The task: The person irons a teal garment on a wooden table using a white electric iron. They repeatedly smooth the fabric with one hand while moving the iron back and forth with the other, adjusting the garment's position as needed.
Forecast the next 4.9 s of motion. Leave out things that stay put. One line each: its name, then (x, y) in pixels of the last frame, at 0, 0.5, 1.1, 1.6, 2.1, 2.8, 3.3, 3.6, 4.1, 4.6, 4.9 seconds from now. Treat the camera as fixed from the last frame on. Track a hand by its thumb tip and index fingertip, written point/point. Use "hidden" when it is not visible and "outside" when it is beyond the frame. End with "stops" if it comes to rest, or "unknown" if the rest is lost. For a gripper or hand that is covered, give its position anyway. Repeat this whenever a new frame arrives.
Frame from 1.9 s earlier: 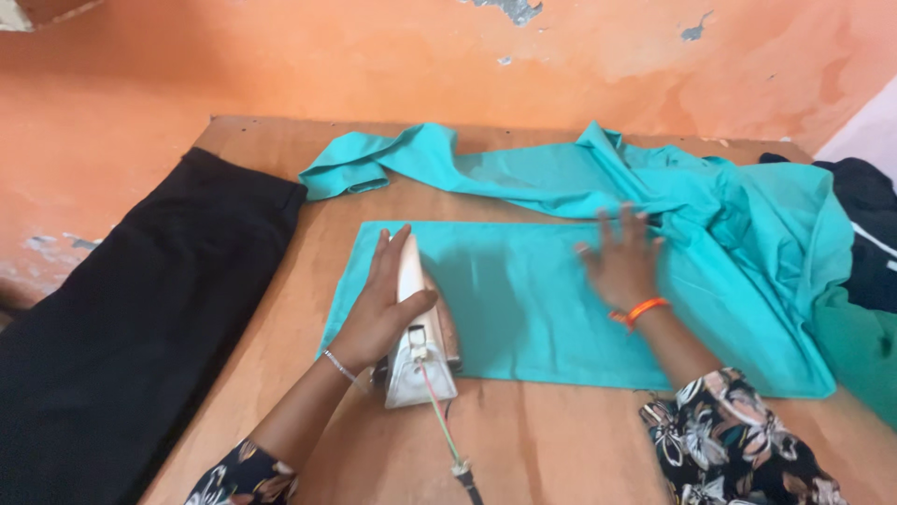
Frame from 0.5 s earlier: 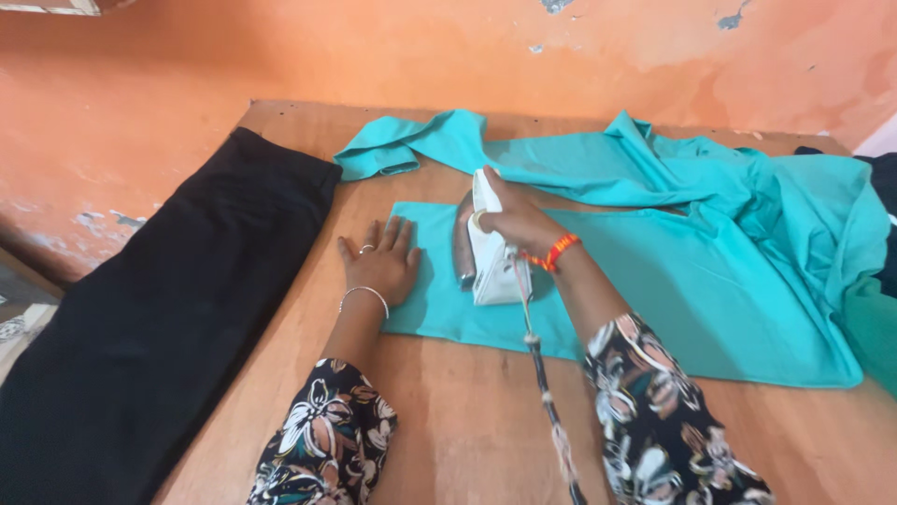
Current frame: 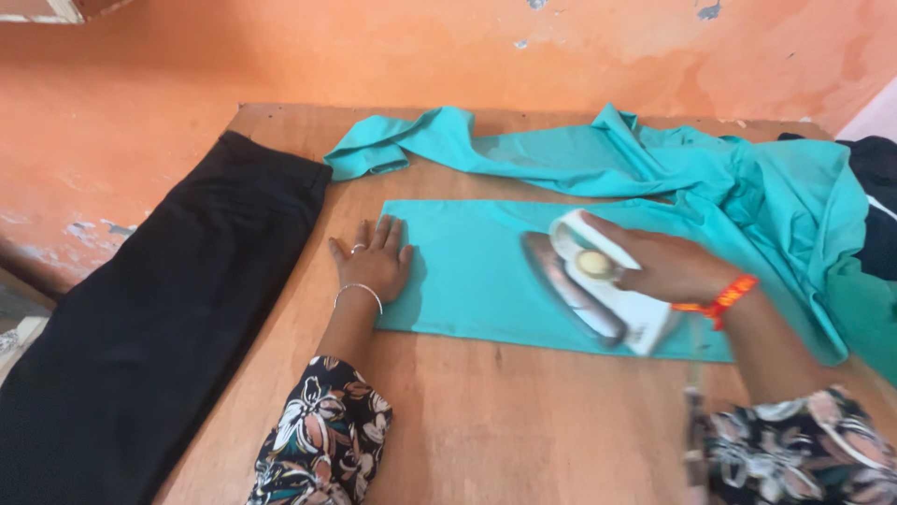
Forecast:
white electric iron: (596, 285) (575, 221) (687, 268) (538, 266) (667, 267) (456, 220) (507, 288) (616, 241) (595, 283) (658, 226) (629, 248)
teal garment: (631, 231) (633, 251) (626, 232) (648, 234) (629, 229) (617, 233) (625, 223) (587, 220) (617, 219) (607, 220) (600, 212)
left hand: (406, 247)/(395, 220) (416, 244)/(389, 217) (411, 248)/(380, 221) (402, 248)/(386, 222) (457, 257)/(436, 220) (395, 241)/(371, 212) (404, 227)/(392, 195) (446, 268)/(436, 234) (442, 273)/(430, 234) (427, 277)/(416, 236) (428, 277)/(413, 235)
right hand: (612, 284)/(577, 211) (568, 202)/(594, 181) (694, 244)/(713, 229) (539, 246)/(552, 222) (676, 248)/(690, 229) (448, 193)/(470, 181) (508, 269)/(512, 243) (616, 215)/(635, 206) (590, 247)/(619, 240) (658, 184)/(689, 187) (624, 211)/(653, 205)

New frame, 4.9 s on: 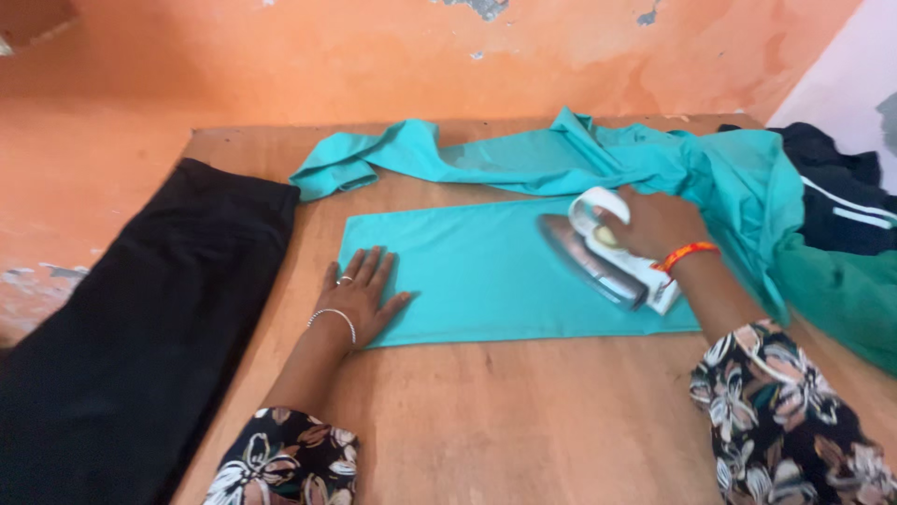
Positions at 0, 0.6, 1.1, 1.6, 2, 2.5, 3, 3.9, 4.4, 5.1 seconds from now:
white electric iron: (605, 251) (494, 231) (602, 291) (507, 244) (519, 294) (593, 239) (591, 299) (626, 282) (509, 264) (640, 289)
teal garment: (575, 217) (596, 232) (582, 225) (597, 237) (592, 219) (564, 233) (570, 227) (565, 238) (584, 240) (572, 246)
left hand: (406, 295)/(387, 253) (403, 296)/(380, 252) (398, 292)/(380, 251) (388, 284)/(375, 243) (379, 292)/(377, 253) (388, 303)/(381, 275) (397, 308)/(388, 267) (468, 274)/(454, 238) (438, 280)/(427, 243) (435, 285)/(421, 247)
right hand: (598, 215)/(625, 207) (482, 195)/(510, 187) (601, 272)/(609, 247) (496, 219)/(516, 200) (512, 270)/(530, 247) (589, 202)/(617, 197) (588, 264)/(617, 252) (623, 237)/(658, 241) (511, 222)/(493, 178) (645, 242)/(640, 200)

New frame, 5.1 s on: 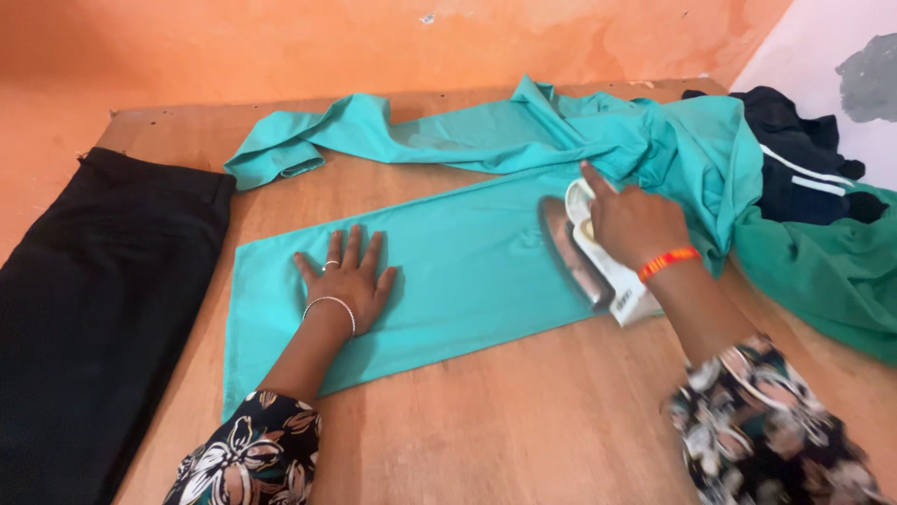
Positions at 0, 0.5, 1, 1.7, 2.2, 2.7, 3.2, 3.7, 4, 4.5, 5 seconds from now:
white electric iron: (591, 255) (579, 216) (587, 232) (607, 264) (597, 201) (558, 268) (525, 239) (612, 214) (597, 205) (589, 241) (570, 210)
teal garment: (526, 217) (513, 218) (519, 222) (528, 224) (523, 215) (498, 222) (472, 224) (512, 211) (510, 208) (497, 209) (487, 215)
left hand: (392, 268)/(375, 231) (391, 271)/(375, 234) (378, 279)/(368, 237) (370, 285)/(359, 240) (367, 284)/(362, 241) (415, 281)/(391, 240) (401, 286)/(372, 240) (388, 285)/(359, 241) stops
right hand: (593, 209)/(587, 167) (574, 173)/(567, 140) (588, 183)/(584, 150) (596, 217)/(590, 180) (590, 155)/(590, 128) (553, 228)/(534, 194) (516, 198)/(499, 165) (606, 170)/(604, 139) (586, 160)/(585, 137) (581, 201)/(570, 167) (560, 165)/(559, 135)

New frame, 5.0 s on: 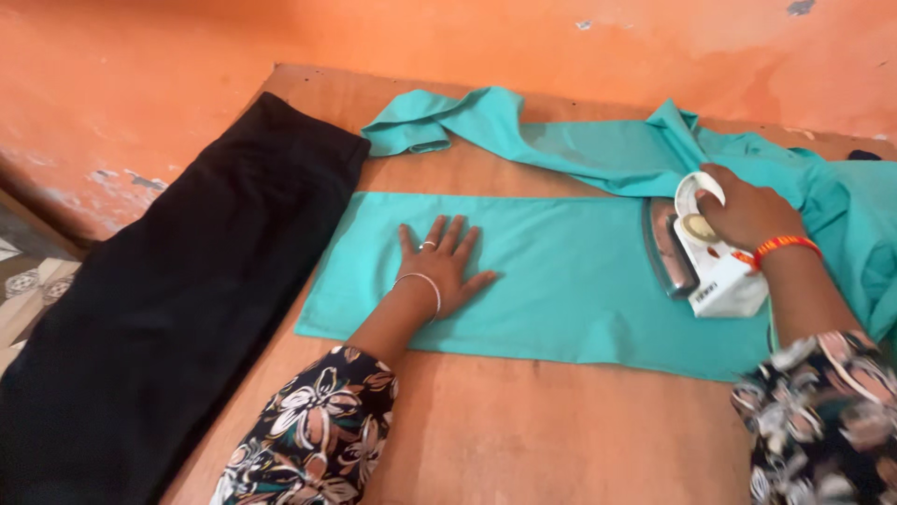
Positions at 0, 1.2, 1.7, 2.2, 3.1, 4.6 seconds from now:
white electric iron: (699, 247) (655, 308) (734, 257) (720, 335) (666, 319) (709, 244)
teal garment: (610, 231) (616, 229) (633, 235) (639, 240) (621, 229) (634, 230)
right hand: (702, 196)/(707, 164) (656, 268)/(645, 228) (735, 218)/(729, 182) (717, 303)/(702, 254) (652, 282)/(648, 237) (708, 197)/(740, 188)

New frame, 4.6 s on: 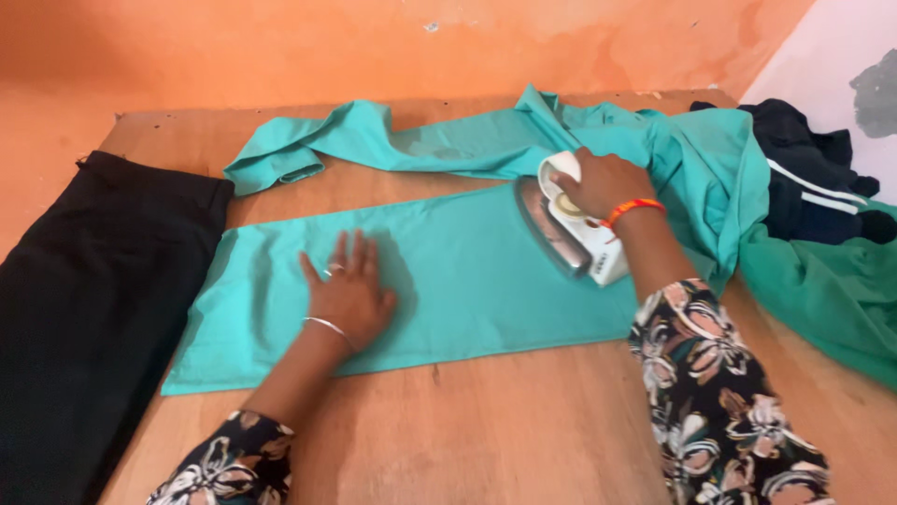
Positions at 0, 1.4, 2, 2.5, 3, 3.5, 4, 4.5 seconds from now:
white electric iron: (568, 219) (474, 300) (508, 240) (562, 226) (486, 283) (588, 228) (614, 281) (546, 226)
teal garment: (505, 217) (530, 230) (460, 244) (492, 233) (535, 227) (501, 237) (495, 237) (475, 231)
left hand: (396, 294)/(369, 246) (288, 340)/(262, 283) (417, 246)/(387, 213) (418, 249)/(388, 216) (412, 252)/(387, 219) (415, 253)/(399, 222) (411, 263)/(395, 230) (408, 260)/(391, 228)
right hand: (556, 179)/(582, 166) (457, 257)/(460, 205) (489, 190)/(509, 161) (546, 175)/(570, 160) (463, 234)/(479, 198) (575, 178)/(590, 159) (606, 226)/(632, 197) (533, 172)/(561, 167)

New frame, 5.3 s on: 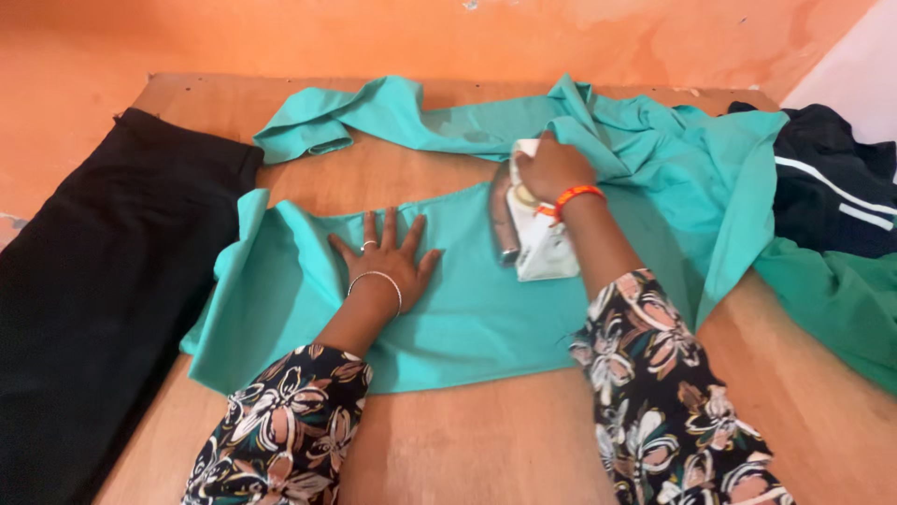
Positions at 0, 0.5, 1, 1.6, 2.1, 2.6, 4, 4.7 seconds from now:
white electric iron: (531, 213) (587, 266) (640, 238) (518, 273) (588, 239) (511, 273) (646, 260) (591, 215)
teal garment: (484, 231) (506, 225) (546, 224) (593, 209) (514, 235) (560, 241) (520, 248) (499, 241)
left hand: (436, 252)/(418, 216) (421, 250)/(405, 212) (526, 256)/(497, 212) (459, 277)/(434, 230) (458, 270)/(435, 227) (511, 245)/(486, 192) (375, 341)/(378, 271) (427, 252)/(408, 216)
right hand: (520, 156)/(546, 145) (568, 216)/(586, 174) (637, 183)/(660, 161) (505, 222)/(517, 180) (593, 173)/(613, 177) (633, 247)/(657, 225) (666, 243)/(665, 230) (574, 184)/(614, 179)

